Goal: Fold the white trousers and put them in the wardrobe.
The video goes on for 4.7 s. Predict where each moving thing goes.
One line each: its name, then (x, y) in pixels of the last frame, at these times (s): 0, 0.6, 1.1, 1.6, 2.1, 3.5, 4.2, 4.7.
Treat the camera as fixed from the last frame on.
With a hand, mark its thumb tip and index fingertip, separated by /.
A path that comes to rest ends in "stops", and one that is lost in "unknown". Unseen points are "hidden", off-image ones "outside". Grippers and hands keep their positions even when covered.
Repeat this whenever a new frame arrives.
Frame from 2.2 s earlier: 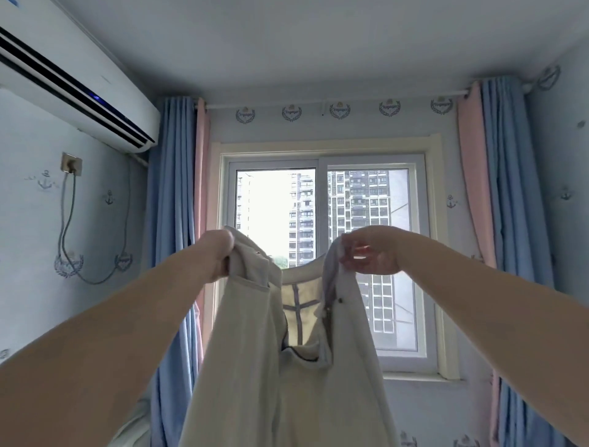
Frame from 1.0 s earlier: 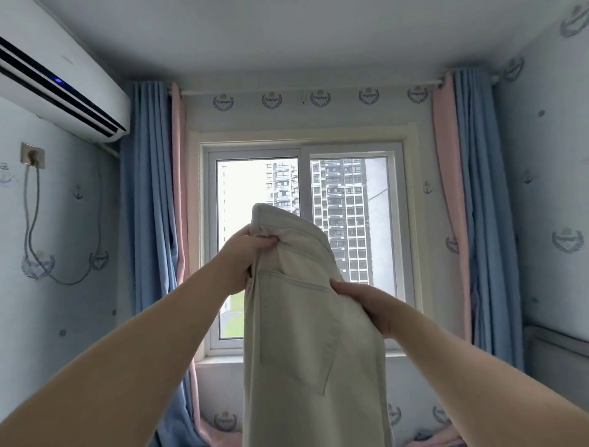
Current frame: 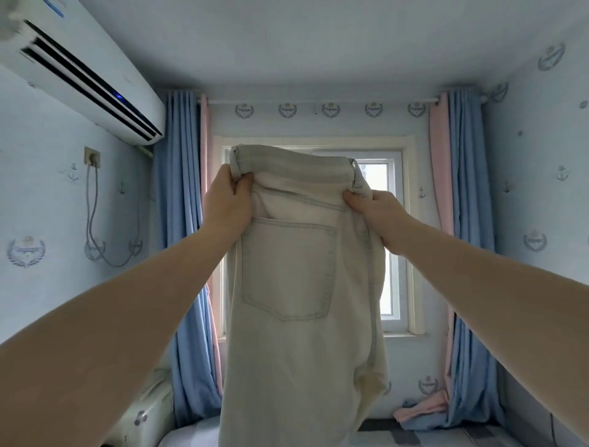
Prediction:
white trousers: (304, 318) (315, 386) outside outside outside outside outside outside
left hand: (245, 171)/(247, 176) (209, 184)/(216, 187) (201, 347)/(207, 345) outside outside outside outside outside
right hand: (343, 193)/(342, 201) (344, 203)/(343, 216) (282, 359)/(284, 365) outside outside outside outside outside

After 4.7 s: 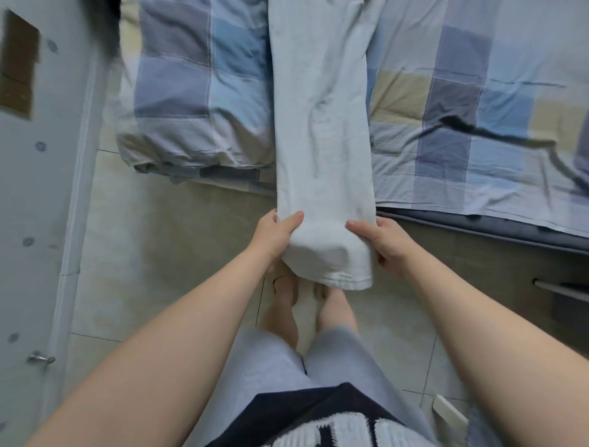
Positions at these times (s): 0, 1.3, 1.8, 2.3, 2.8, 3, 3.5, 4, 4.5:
white trousers: (322, 120) (330, 151) (335, 162) (325, 165) (315, 149) (314, 153) (331, 151) (355, 219) (372, 140)
left hand: (301, 214)/(299, 213) (293, 294)/(290, 272) (305, 276)/(306, 280) (290, 292)/(289, 291) (281, 291)/(284, 285) (270, 291)/(269, 287) (281, 298)/(291, 291) (282, 402)/(290, 398) (308, 270)/(319, 251)
right hand: (345, 227)/(342, 224) (350, 266)/(343, 260) (358, 266)/(355, 266) (354, 254)/(325, 264) (324, 220)/(290, 228) (322, 238)/(296, 238) (351, 282)/(336, 273) (377, 369)/(375, 358) (418, 263)/(419, 261)

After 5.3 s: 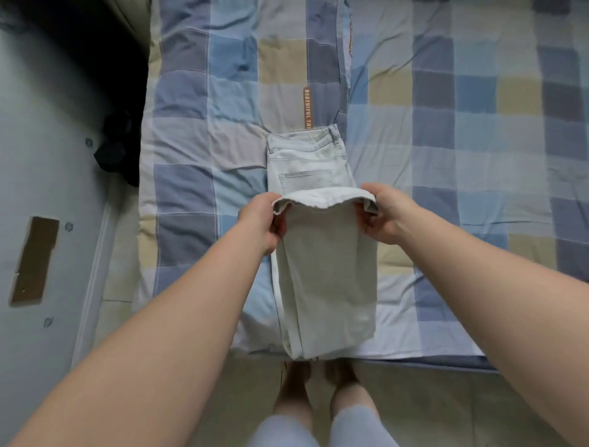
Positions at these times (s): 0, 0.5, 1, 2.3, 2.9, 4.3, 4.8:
white trousers: (324, 263) (321, 233) (320, 225) (333, 307) (331, 258) (320, 239) (354, 279)
left hand: (283, 204)/(284, 199) (283, 134)/(287, 136) (305, 247)/(278, 243) (318, 385)/(305, 395) (285, 249)/(289, 246) (306, 237)/(292, 237) (334, 279)/(337, 281)
right hand: (355, 191)/(356, 192) (332, 132)/(329, 138) (361, 247)/(372, 241) (381, 380)/(389, 379) (377, 233)/(375, 237) (342, 235)/(341, 231) (400, 258)/(377, 273)

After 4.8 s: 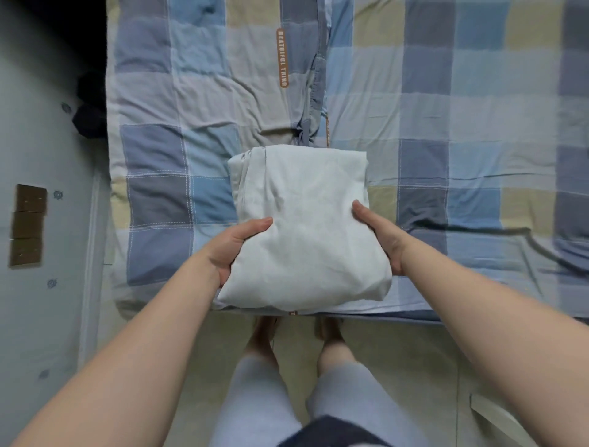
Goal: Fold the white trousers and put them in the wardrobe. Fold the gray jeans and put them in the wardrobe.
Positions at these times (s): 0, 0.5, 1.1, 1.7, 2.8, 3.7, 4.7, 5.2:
white trousers: (304, 229) (343, 320) outside hidden outside outside outside outside
left hand: (278, 227)/(288, 231) (277, 326)/(291, 288) unknown
right hand: (350, 205)/(334, 223) (408, 391)/(401, 319) outside unknown

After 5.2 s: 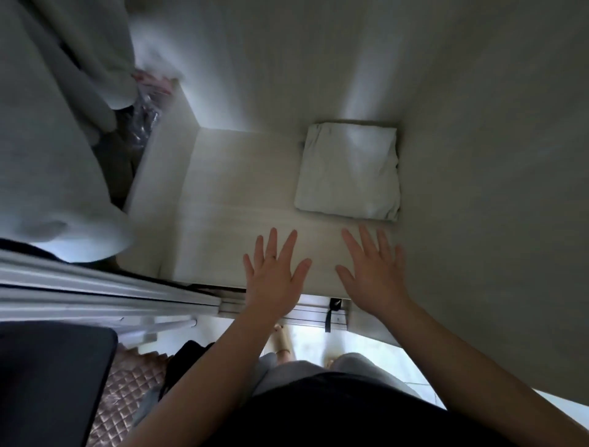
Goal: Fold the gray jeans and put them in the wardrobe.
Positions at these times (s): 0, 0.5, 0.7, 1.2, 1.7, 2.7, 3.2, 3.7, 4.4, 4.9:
left hand: (306, 258)/(291, 229) (268, 363)/(230, 330) outside/(176, 430) outside outside unknown
right hand: (338, 262)/(347, 225) (298, 356)/(283, 308) (263, 428)/(240, 368) outside/(198, 412) outside unknown

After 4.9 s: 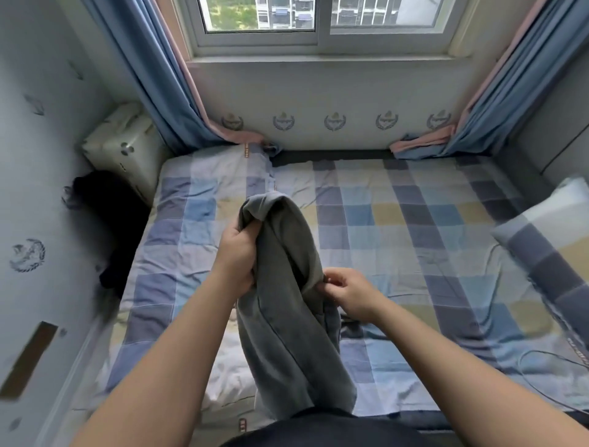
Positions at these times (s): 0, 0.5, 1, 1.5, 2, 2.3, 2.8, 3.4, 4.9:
gray jeans: (290, 313) (337, 287) (321, 272) (342, 298) (363, 301) (341, 296) (359, 295) (332, 274) (278, 1)
left hand: (261, 215)/(267, 208) (350, 281)/(329, 257) (306, 214)/(309, 217) (318, 234)/(297, 225) (325, 244)/(333, 242) (301, 219)/(315, 219) (344, 256)/(316, 206) (290, 197)/(298, 188) outside
right hand: (317, 287)/(313, 293) (336, 210)/(333, 213) (336, 307)/(344, 252) (353, 243)/(358, 247) (366, 240)/(349, 223) (388, 260)/(387, 265) (360, 229)/(346, 229) (414, 216)/(407, 218) outside

